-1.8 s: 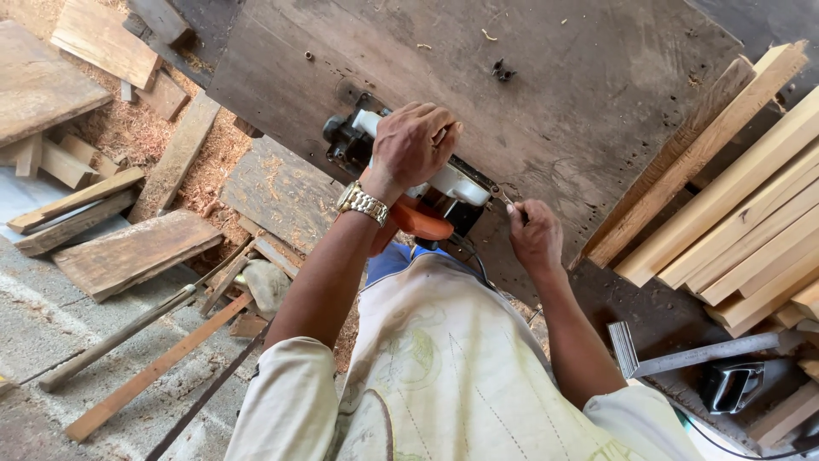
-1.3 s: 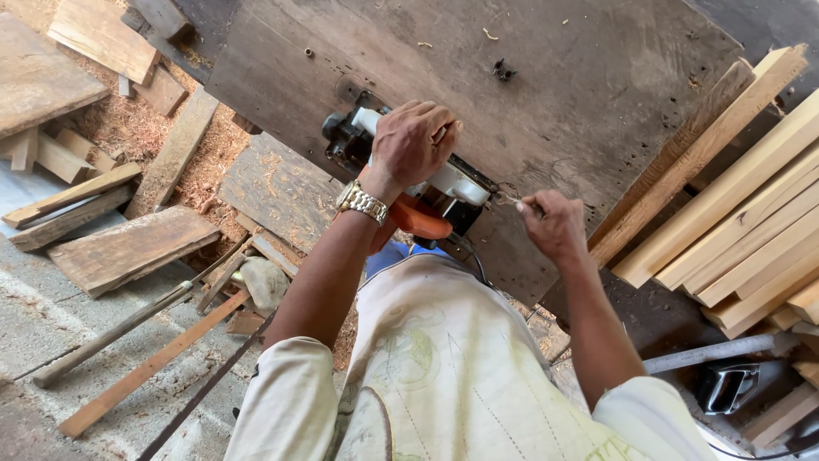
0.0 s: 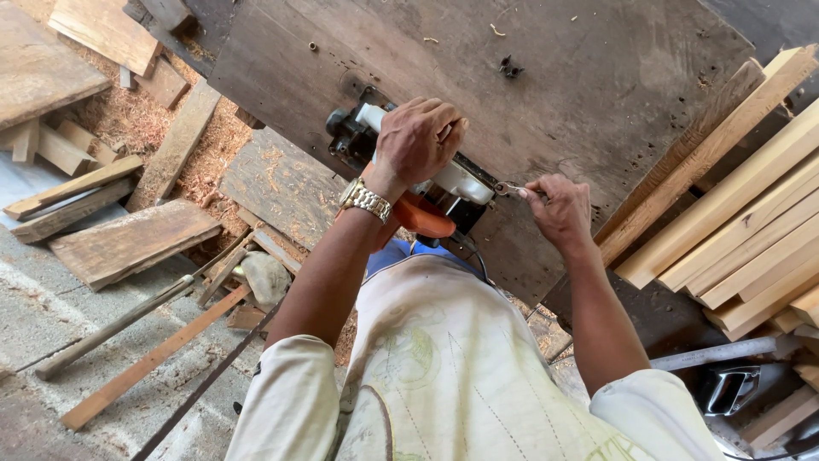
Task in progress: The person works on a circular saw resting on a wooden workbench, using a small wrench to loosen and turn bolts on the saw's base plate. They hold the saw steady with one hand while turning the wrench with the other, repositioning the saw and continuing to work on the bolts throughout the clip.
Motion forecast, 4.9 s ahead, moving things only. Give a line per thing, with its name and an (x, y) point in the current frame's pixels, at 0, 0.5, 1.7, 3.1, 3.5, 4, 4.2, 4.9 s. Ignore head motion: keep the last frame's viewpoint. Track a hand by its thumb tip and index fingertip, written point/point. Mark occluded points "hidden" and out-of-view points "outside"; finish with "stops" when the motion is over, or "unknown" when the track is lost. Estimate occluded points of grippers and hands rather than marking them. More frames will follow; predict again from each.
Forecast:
small metal wrench: (522, 192) (517, 200) (555, 211) (417, 93) (539, 72) (600, 161) (600, 174) (601, 90)
left hand: (463, 123)/(455, 125) (463, 126)/(454, 129) (455, 133)/(448, 134) (318, 128)/(320, 132) (354, 81)/(355, 65) (366, 74)/(355, 47) (367, 72)/(361, 60) (361, 93)/(358, 86)
right hand: (521, 194)/(528, 192) (520, 200)/(528, 203) (549, 213)/(558, 208) (421, 100)/(417, 90) (522, 84)/(527, 77) (580, 165)/(584, 164) (585, 178)/(589, 176) (573, 106)/(590, 90)

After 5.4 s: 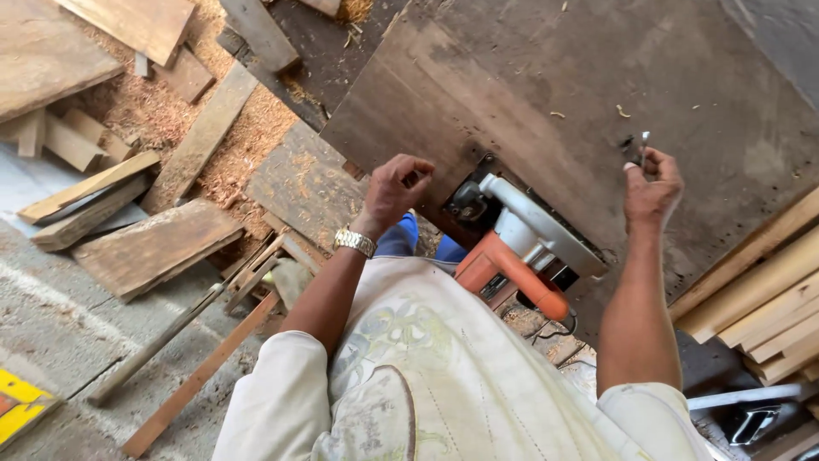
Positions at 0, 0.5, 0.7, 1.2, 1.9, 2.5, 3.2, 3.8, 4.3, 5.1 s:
small metal wrench: (642, 150) (616, 151) (562, 145) (495, 154) (486, 153) (496, 154) (505, 157) (504, 145) (502, 165) (503, 159)
left hand: (429, 178)/(429, 167) (448, 220)/(450, 207) (448, 218)/(450, 207) (450, 217)/(451, 202) (451, 216)/(451, 204) (452, 220)/(451, 206) (453, 223)/(451, 205) (450, 214)/(449, 201) (448, 211)/(449, 199) (446, 206)/(448, 195)
right hand: (629, 164)/(643, 151) (602, 171)/(609, 154) (561, 162)/(561, 148) (510, 159)/(505, 149) (494, 161)/(504, 153) (505, 162)/(492, 151) (505, 172)/(514, 163) (510, 163)/(501, 149) (505, 174)/(515, 168) (508, 173)/(490, 157)

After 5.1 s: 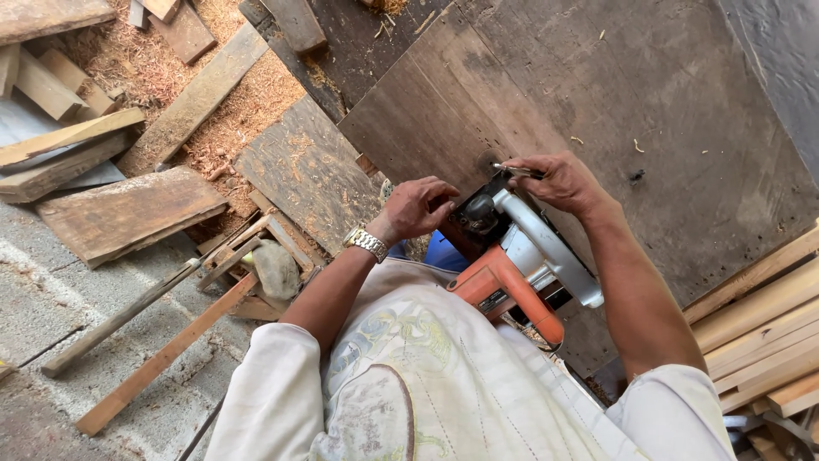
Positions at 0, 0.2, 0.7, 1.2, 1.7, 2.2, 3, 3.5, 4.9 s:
small metal wrench: (516, 169) (510, 171) (515, 172) (521, 160) (531, 159) (537, 159) (539, 157) (527, 162) (634, 247)
left hand: (452, 206)/(455, 195) (452, 206)/(455, 194) (452, 204)/(455, 192) (451, 202)/(454, 192) (443, 200)/(455, 193) (444, 199)/(454, 191) (442, 199)/(453, 192) (442, 196)/(452, 189) (497, 182)/(488, 179)
right hand: (517, 184)/(503, 165) (517, 184)/(499, 167) (522, 180)/(521, 178) (528, 175)/(515, 165) (538, 176)/(525, 168) (540, 177)/(528, 169) (536, 176)/(521, 168) (535, 176)/(522, 175) (620, 249)/(618, 236)

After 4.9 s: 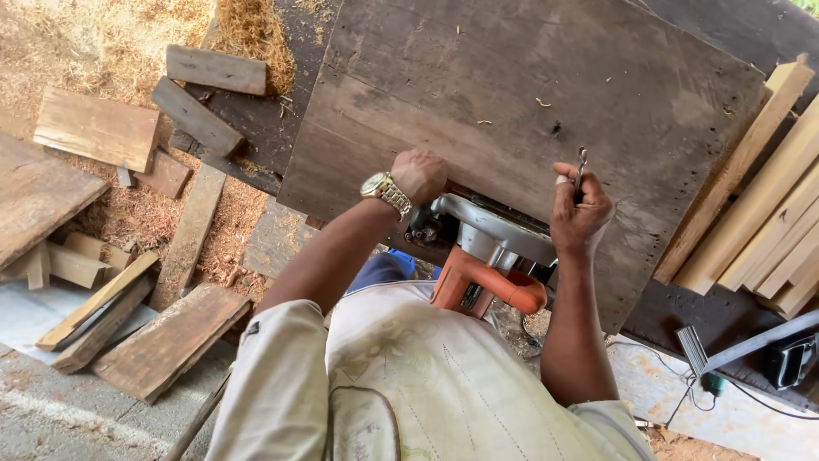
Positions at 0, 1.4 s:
small metal wrench: (580, 170) (569, 126)
right hand: (568, 179)/(559, 169) (552, 140)/(562, 133)

